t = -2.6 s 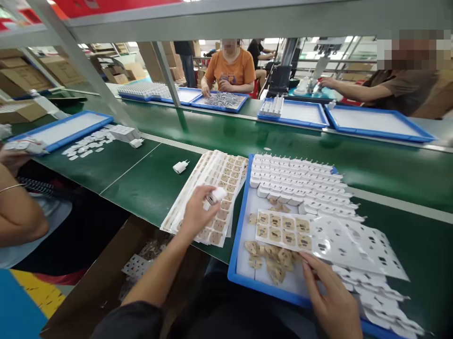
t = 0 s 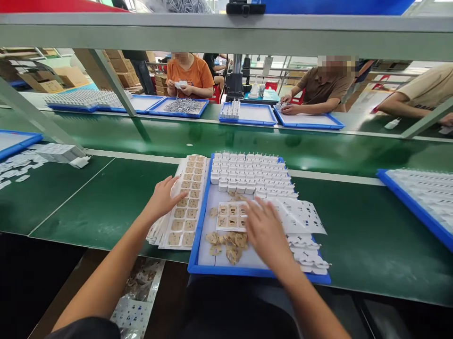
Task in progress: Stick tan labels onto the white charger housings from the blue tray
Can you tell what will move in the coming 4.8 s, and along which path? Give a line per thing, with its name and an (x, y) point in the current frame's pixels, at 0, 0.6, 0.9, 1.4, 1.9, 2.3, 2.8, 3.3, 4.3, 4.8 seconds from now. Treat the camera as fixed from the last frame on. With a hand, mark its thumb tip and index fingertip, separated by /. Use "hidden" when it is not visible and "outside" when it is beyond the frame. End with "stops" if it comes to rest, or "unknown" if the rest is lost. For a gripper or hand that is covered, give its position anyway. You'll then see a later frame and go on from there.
partly used sheet of tan labels: (273, 217) (263, 218) (260, 218) (259, 220) (264, 215) (267, 215) (268, 222) stops
tan label: hidden hidden hidden hidden (258, 220) (260, 216) (260, 218) (266, 214) (322, 249) (324, 277)
right hand: (244, 219)/(236, 207) (260, 202)/(255, 201) (253, 218)/(247, 215) (253, 218)/(249, 218) (256, 216)/(253, 215) (265, 218)/(262, 219) (258, 222)/(260, 221) (273, 213)/(269, 203) (329, 248)/(328, 247) (337, 279)/(334, 278)

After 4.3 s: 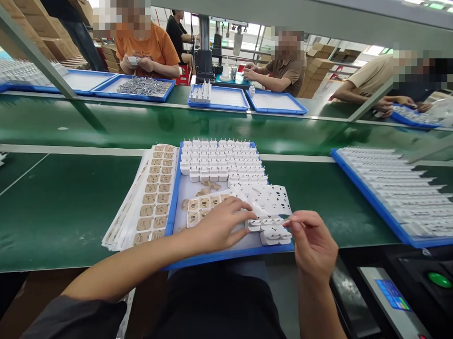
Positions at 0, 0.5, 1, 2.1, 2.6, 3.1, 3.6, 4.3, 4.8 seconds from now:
tan label: (285, 223) (287, 246) (233, 280) (224, 244) (223, 245) (221, 246) (218, 243) (222, 236) (223, 240)
white charger housing: hidden hidden (225, 243) (216, 241) (217, 242) (216, 242) (214, 240) (218, 233) (220, 235)
left hand: (247, 227)/(256, 216) (257, 240)/(259, 242) (216, 256)/(221, 231) (220, 253)/(223, 229) (221, 253)/(224, 230) (222, 253)/(225, 230) (221, 251)/(221, 230) (221, 242)/(219, 231) (223, 245)/(222, 235)
right hand: (291, 221)/(290, 221) (297, 246)/(294, 245) (241, 269)/(242, 269) (234, 236)/(233, 237) (232, 237)/(232, 238) (228, 238)/(230, 239) (224, 235)/(226, 231) (217, 239)/(221, 227) (223, 235)/(224, 231)

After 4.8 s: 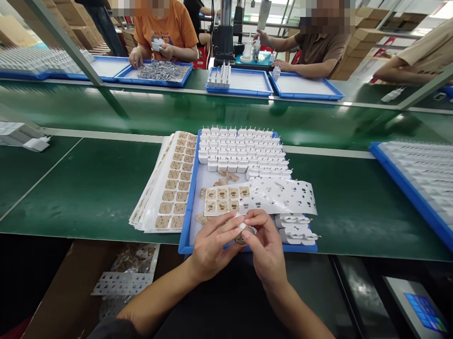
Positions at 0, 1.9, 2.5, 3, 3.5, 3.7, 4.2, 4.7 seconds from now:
white charger housing: (243, 232) hidden (96, 169) stops
tan label: hidden hidden (245, 190) (243, 193) (256, 197) (292, 201) (332, 240) (268, 268)
right hand: (244, 230)/(246, 227) (264, 199)/(258, 193) (249, 181)/(243, 182) (242, 188)/(238, 190) (264, 191)/(260, 193) (306, 201)/(304, 200) (347, 242)/(350, 241) (278, 259)/(279, 262)

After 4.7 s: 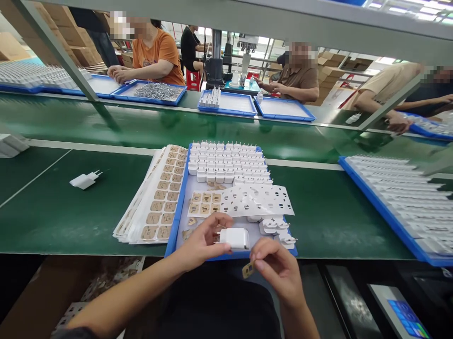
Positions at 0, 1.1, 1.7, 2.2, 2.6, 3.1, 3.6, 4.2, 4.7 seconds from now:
tan label: (248, 269) (230, 254) (225, 242) (224, 242) (222, 243) (221, 241) (219, 242) (222, 243) (222, 246)
white charger housing: (233, 238) (220, 244) (219, 239) (219, 240) (218, 240) (217, 238) (217, 238) (219, 237) (221, 239)
left hand: (232, 249)/(232, 226) (223, 261)/(222, 230) (221, 254)/(224, 226) (221, 254)/(223, 227) (221, 255)/(224, 227) (220, 252)/(223, 227) (218, 252)/(216, 232) (220, 247)/(220, 239) (221, 250)/(222, 243)
right hand: (257, 259)/(257, 261) (237, 242)/(236, 243) (233, 233)/(233, 233) (232, 233)/(233, 234) (228, 234)/(231, 234) (225, 234)/(227, 233) (219, 241)/(220, 230) (221, 238)/(222, 234) (225, 237)/(223, 238)

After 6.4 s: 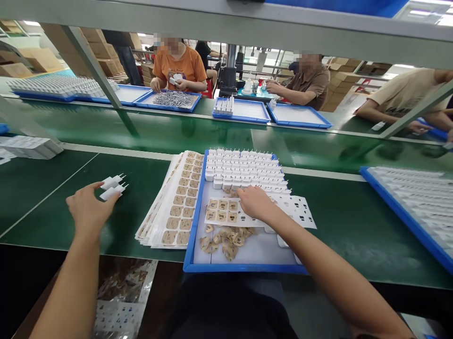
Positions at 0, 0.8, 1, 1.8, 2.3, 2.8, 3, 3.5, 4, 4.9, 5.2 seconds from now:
tan label: hidden hidden hidden (315, 234) (355, 262) (281, 281) (269, 282) (269, 291) (256, 254) (251, 253) (248, 254)
white charger housing: hidden hidden hidden hidden hidden (258, 247) (255, 249) (246, 245) (245, 247) (245, 251) (245, 252)
right hand: (245, 200)/(239, 200) (237, 203)/(231, 202) (236, 203)/(233, 204) (325, 235)/(325, 234) (368, 266)/(367, 266) (294, 271)/(292, 272) (277, 270)/(275, 270) (271, 272)/(268, 270) (265, 244)/(265, 246) (260, 245)/(259, 247) (255, 245)/(257, 246)

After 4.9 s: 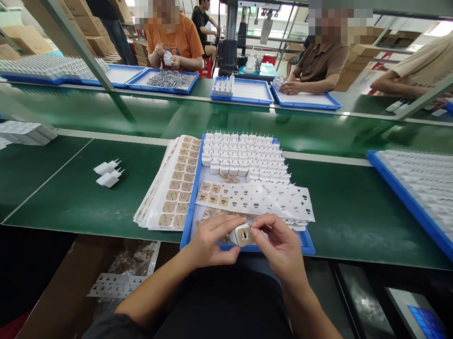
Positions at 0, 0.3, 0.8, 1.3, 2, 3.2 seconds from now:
white charger housing: (239, 234) (238, 234) (237, 233) (237, 233) (239, 234) (147, 179)
left hand: (236, 242)/(249, 221) (236, 242)/(248, 221) (237, 242)/(245, 220) (239, 241)/(240, 224) (239, 240)/(245, 231) (147, 185)/(141, 175)
right hand: (254, 228)/(253, 230) (249, 228)/(251, 229) (244, 226)/(246, 222) (248, 230)/(241, 225) (246, 231)/(246, 235) (247, 227)/(243, 221)

